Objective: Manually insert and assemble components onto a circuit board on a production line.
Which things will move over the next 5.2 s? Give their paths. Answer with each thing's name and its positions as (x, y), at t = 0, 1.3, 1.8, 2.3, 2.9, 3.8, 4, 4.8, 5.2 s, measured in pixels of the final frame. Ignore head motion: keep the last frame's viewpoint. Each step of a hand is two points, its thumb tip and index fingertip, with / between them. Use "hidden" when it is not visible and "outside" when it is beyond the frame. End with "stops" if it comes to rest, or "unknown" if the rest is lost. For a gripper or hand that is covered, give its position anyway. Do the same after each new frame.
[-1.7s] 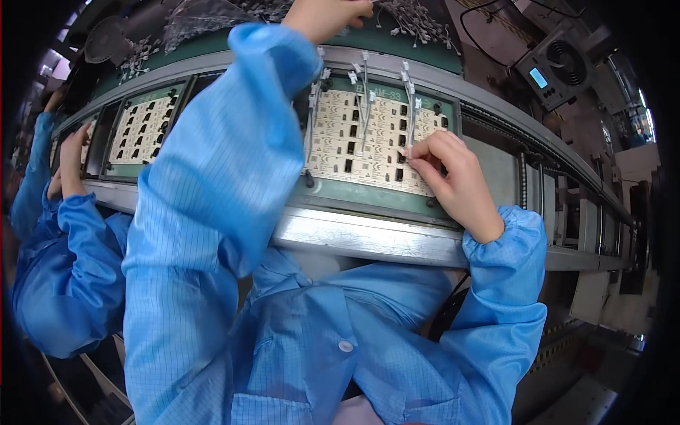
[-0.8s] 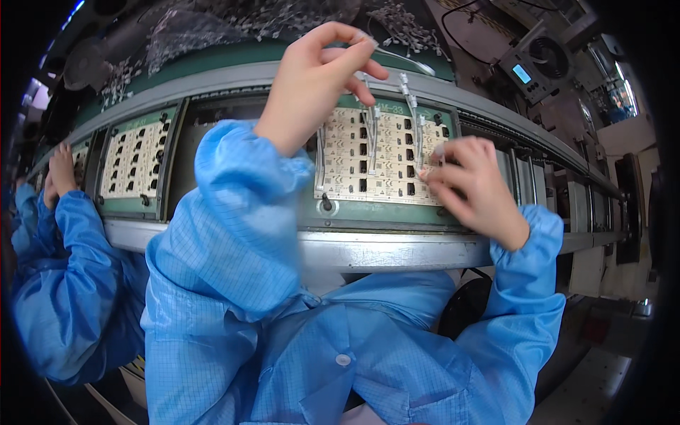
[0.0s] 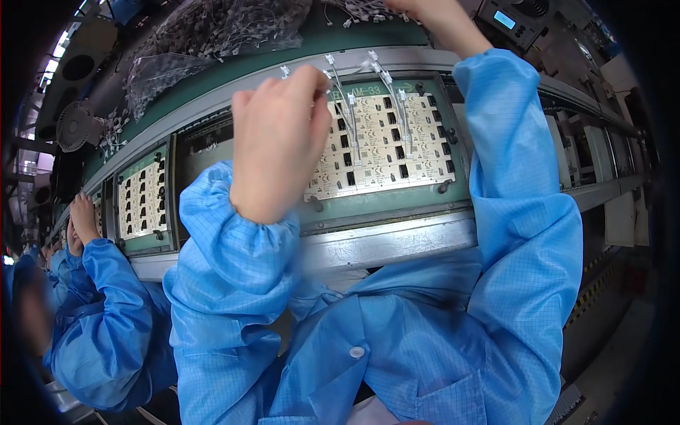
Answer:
short gray cable with white connectors: hidden hidden (399, 156) (400, 155) (412, 158) stops
left hand: (315, 101)/(321, 87) (335, 186)/(338, 182) (362, 193)/(359, 191) (370, 194)/(365, 191) (405, 95)/(375, 75) (396, 93)/(396, 77) (396, 95)/(399, 78) (412, 99)/(401, 81) (405, 100)/(402, 83)
right hand: outside/(379, 3) (415, 74)/(406, 66) (427, 172)/(429, 167) (438, 175)/(439, 167) (419, 59)/(394, 44) (431, 81)/(434, 75) (433, 78)/(434, 71) (436, 79)/(426, 69) (436, 81)/(438, 75)

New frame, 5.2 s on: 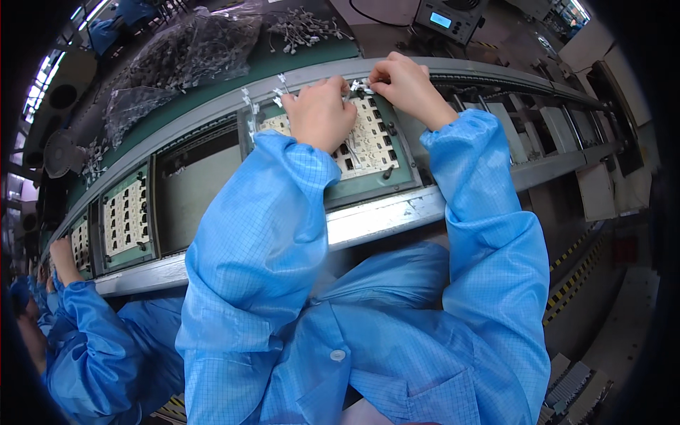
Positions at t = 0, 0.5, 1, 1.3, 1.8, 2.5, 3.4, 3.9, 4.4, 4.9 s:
left hand: (346, 106)/(343, 93) (295, 88)/(269, 90) (305, 81)/(307, 77) (318, 89)/(322, 86) (312, 92)/(322, 86) (257, 95)/(246, 92) (254, 89)/(253, 85) (260, 90)/(251, 83) (286, 91)/(281, 81) (280, 98)/(285, 92)
right hand: (374, 87)/(375, 82) (334, 82)/(344, 80) (343, 83)/(341, 74) (340, 84)/(336, 72) (338, 79)/(332, 68) (341, 71)/(332, 61) (291, 94)/(284, 84) (293, 97)/(263, 100) (294, 98)/(270, 105) (308, 89)/(289, 78)

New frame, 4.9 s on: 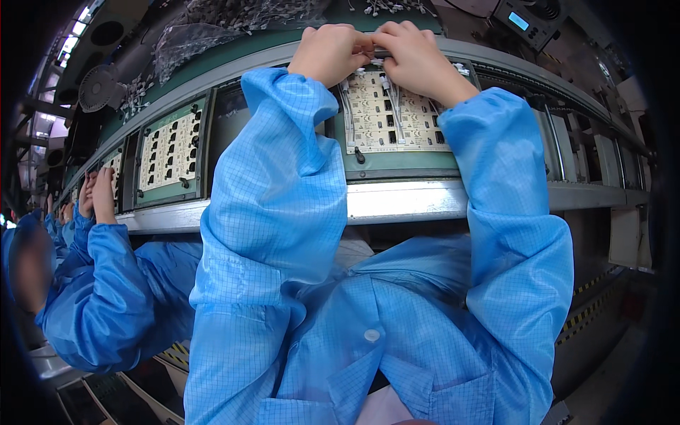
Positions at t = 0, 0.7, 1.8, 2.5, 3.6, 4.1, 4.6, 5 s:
green carrier with cream circuit board panel: (402, 112) (402, 112) (402, 112) (402, 112) (435, 113) (581, 132) (609, 142) (642, 173)
left hand: (362, 57)/(367, 52) (359, 57)/(363, 53) (355, 57)/(361, 55) (354, 50)/(362, 50) (337, 24)/(346, 19) (339, 39)/(344, 32) (300, 56)/(307, 43) (160, 169)/(157, 161)
right hand: (391, 55)/(372, 40) (375, 53)/(368, 41) (392, 51)/(390, 38) (373, 53)/(373, 43) (387, 141)/(366, 137) (578, 160)/(564, 147) (600, 155)/(604, 166) (611, 143)/(612, 141)

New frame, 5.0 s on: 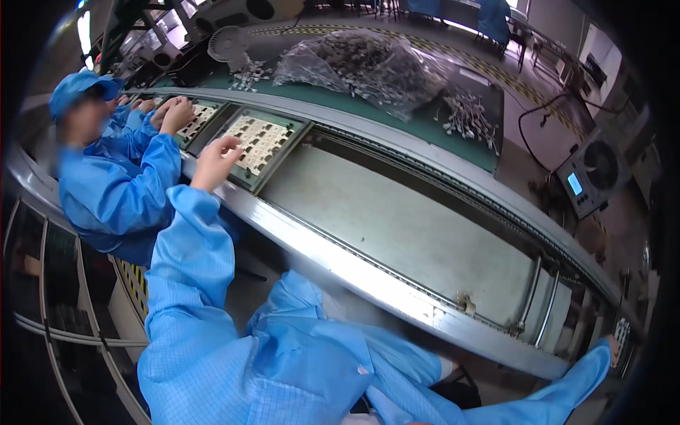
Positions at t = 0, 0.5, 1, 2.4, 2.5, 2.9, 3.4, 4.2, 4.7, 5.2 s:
green carrier with cream circuit board panel: (620, 338) (605, 325) stops
green carrier with cream circuit board panel: (253, 143) (239, 141) (297, 166) stops
short gray cable with white connectors: hidden hidden hidden (328, 68) (323, 69) (275, 93) (280, 100) (262, 90) stops
short gray cable with white connectors: hidden hidden hidden (355, 42) (336, 49) (275, 77) (272, 86) (276, 69) (277, 65) (298, 101)
left hand: (218, 146)/(219, 138) (194, 119)/(185, 128) (248, 148)/(236, 157) (345, 60)/(346, 58) (321, 71)/(323, 69) (270, 92)/(273, 84) (269, 92)/(273, 82) (265, 75)/(268, 69) (266, 74)/(269, 67) (288, 118)/(290, 114)
right hand: (601, 309)/(603, 307) (564, 252)/(563, 233) (472, 146)/(468, 134) (389, 88)/(393, 84) (374, 97)/(377, 88) (337, 138)/(342, 135) (339, 154)/(344, 152) (359, 116)/(360, 117) (387, 108)/(387, 100) (385, 95)/(384, 89)

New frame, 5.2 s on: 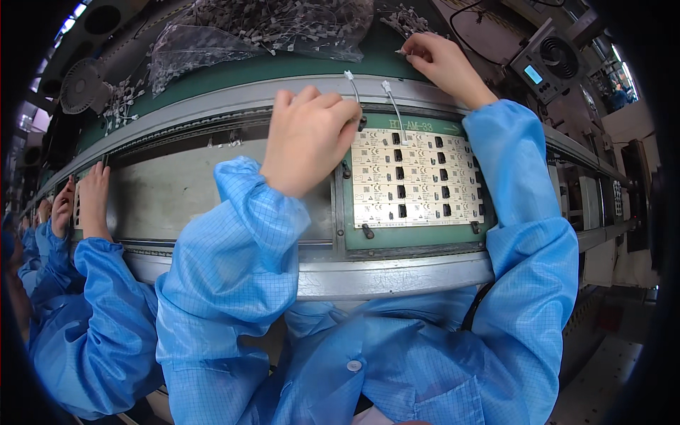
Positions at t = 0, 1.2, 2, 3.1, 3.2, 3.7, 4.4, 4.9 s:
short gray cable with white connectors: (356, 96) hidden hidden hidden hidden (368, 101) (361, 103) (332, 87)
left hand: (350, 120)/(353, 114) (380, 126)/(366, 108) (358, 111)/(354, 105) (365, 110)/(368, 106) (368, 110)/(373, 109) (345, 114)/(348, 99) (323, 124)/(328, 112) (335, 88)/(337, 80)
right hand: (414, 57)/(406, 50) (421, 178)/(384, 100) (403, 190)/(366, 101) (423, 154)/(388, 103) (422, 153)/(388, 105) (518, 187)/(515, 148) (500, 137)/(492, 104) (441, 63)/(435, 51)

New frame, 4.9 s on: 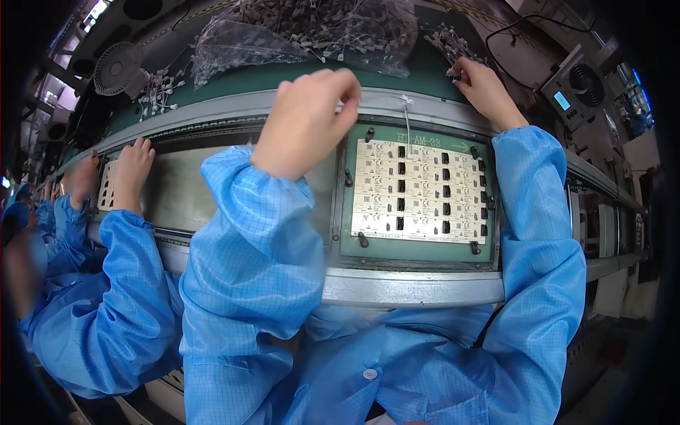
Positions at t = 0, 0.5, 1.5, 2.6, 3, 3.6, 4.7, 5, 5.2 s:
short gray cable with white connectors: (345, 102) (355, 94) (388, 120) (366, 118) (366, 117) (363, 121) (356, 122) (361, 119) (361, 118)
short gray cable with white connectors: hidden (470, 50) (490, 103) (481, 118) (480, 118) (493, 115) (480, 129) (476, 127) (473, 127)
left hand: (348, 103)/(351, 96) (346, 105)/(346, 101) (368, 132)/(367, 127) (353, 145)/(350, 140) (356, 145)/(356, 141) (351, 150)/(353, 145) (354, 145)/(353, 142) (354, 149)/(356, 144) (349, 147)/(351, 141)
right hand: (460, 82)/(454, 70) (472, 57)/(470, 46) (509, 124)/(504, 109) (512, 133)/(507, 117) (510, 131)/(504, 115) (518, 129)/(515, 112) (500, 136)/(497, 122) (495, 139)/(494, 125) (495, 138)/(493, 125)

